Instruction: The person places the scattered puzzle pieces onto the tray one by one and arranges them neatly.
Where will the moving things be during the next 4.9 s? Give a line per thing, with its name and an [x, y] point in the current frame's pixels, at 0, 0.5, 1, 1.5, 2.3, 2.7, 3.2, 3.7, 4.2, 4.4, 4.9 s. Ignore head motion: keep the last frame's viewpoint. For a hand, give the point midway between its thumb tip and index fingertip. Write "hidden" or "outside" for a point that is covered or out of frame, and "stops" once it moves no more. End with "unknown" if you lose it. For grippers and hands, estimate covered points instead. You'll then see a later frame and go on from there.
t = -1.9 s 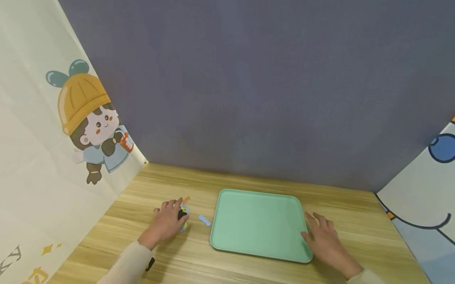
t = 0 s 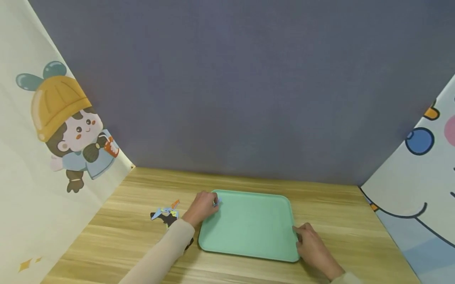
large blue and yellow puzzle piece: [170, 212] [170, 212] [170, 212] [170, 212] [170, 212] [174, 215] [177, 216] [178, 218] [185, 218] [188, 219] [189, 218]
left hand: [219, 207] [220, 207] [206, 204] [180, 207] [171, 214] [176, 217] [179, 219] [175, 220] [180, 220] stops

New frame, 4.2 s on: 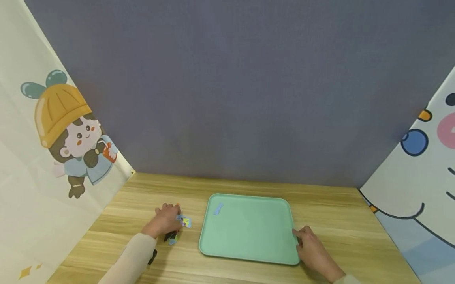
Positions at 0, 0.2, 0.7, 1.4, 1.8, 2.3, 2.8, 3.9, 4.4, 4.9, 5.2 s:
large blue and yellow puzzle piece: [185, 221] [187, 222] [189, 222] [189, 219] [195, 214] [212, 222] [215, 224] [217, 229] stops
left hand: [180, 223] [182, 224] [181, 226] [181, 224] [188, 219] [204, 226] [207, 230] [209, 236] [196, 224] [179, 221] [171, 223]

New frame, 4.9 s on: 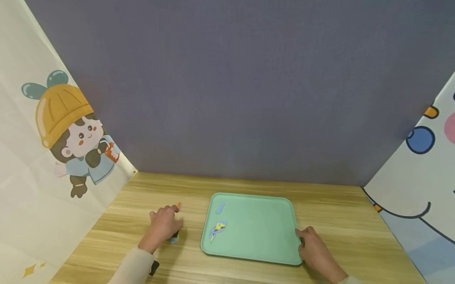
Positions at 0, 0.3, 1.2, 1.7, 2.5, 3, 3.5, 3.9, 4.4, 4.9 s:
small blue triangular puzzle piece: hidden hidden [163, 216] [163, 216] [172, 210] [175, 208] [178, 214] [179, 217] [187, 210] [216, 208]
curved blue puzzle piece with yellow tip and black back: hidden hidden [168, 219] [170, 216] [179, 209] [181, 208] [183, 215] [177, 222] stops
left hand: [181, 220] [172, 222] [162, 220] [163, 220] [174, 212] [177, 210] [178, 219] [176, 223] [187, 216] [214, 210]

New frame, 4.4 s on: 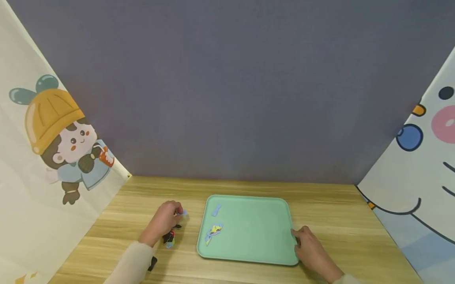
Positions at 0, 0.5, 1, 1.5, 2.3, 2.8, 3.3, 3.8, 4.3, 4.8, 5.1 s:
small blue triangular puzzle piece: [183, 213] [212, 210] hidden hidden [232, 210] stops
curved blue puzzle piece with yellow tip and black back: [176, 226] [176, 226] [176, 226] [176, 226] [176, 226] [176, 226] [173, 227] [175, 227] [174, 225] [182, 219] [195, 217]
left hand: [183, 219] [210, 212] [227, 212] [227, 213] [203, 212] [175, 219] [171, 234] [171, 231] [171, 230] [183, 223] [198, 225]

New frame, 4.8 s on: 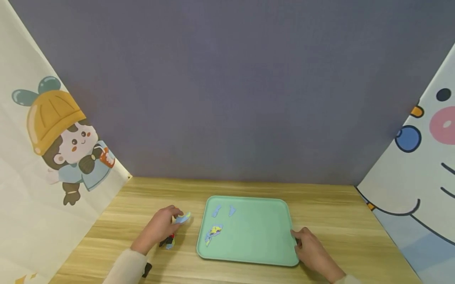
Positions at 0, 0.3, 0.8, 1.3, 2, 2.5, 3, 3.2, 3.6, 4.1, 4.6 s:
curved blue puzzle piece with yellow tip and black back: [182, 219] [195, 218] [229, 233] [235, 238] stops
left hand: [183, 223] [198, 225] [232, 238] [235, 244] [209, 231] [170, 243] [168, 244] [166, 244] [163, 240] [159, 242] [157, 240]

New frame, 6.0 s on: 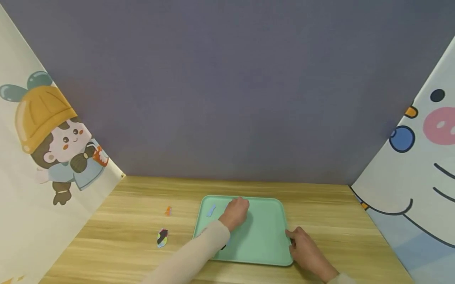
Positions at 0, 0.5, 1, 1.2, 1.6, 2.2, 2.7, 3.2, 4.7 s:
orange puzzle piece with black back: [223, 210] [233, 212] [243, 214] stops
angular black-backed puzzle piece: [163, 235] [163, 235] [163, 235] [163, 235] [163, 235] [163, 235] [164, 233] [185, 207] hidden
left hand: [245, 214] [245, 216] [228, 210] [211, 209] [181, 224] [166, 242] [167, 237] [188, 210] [245, 239]

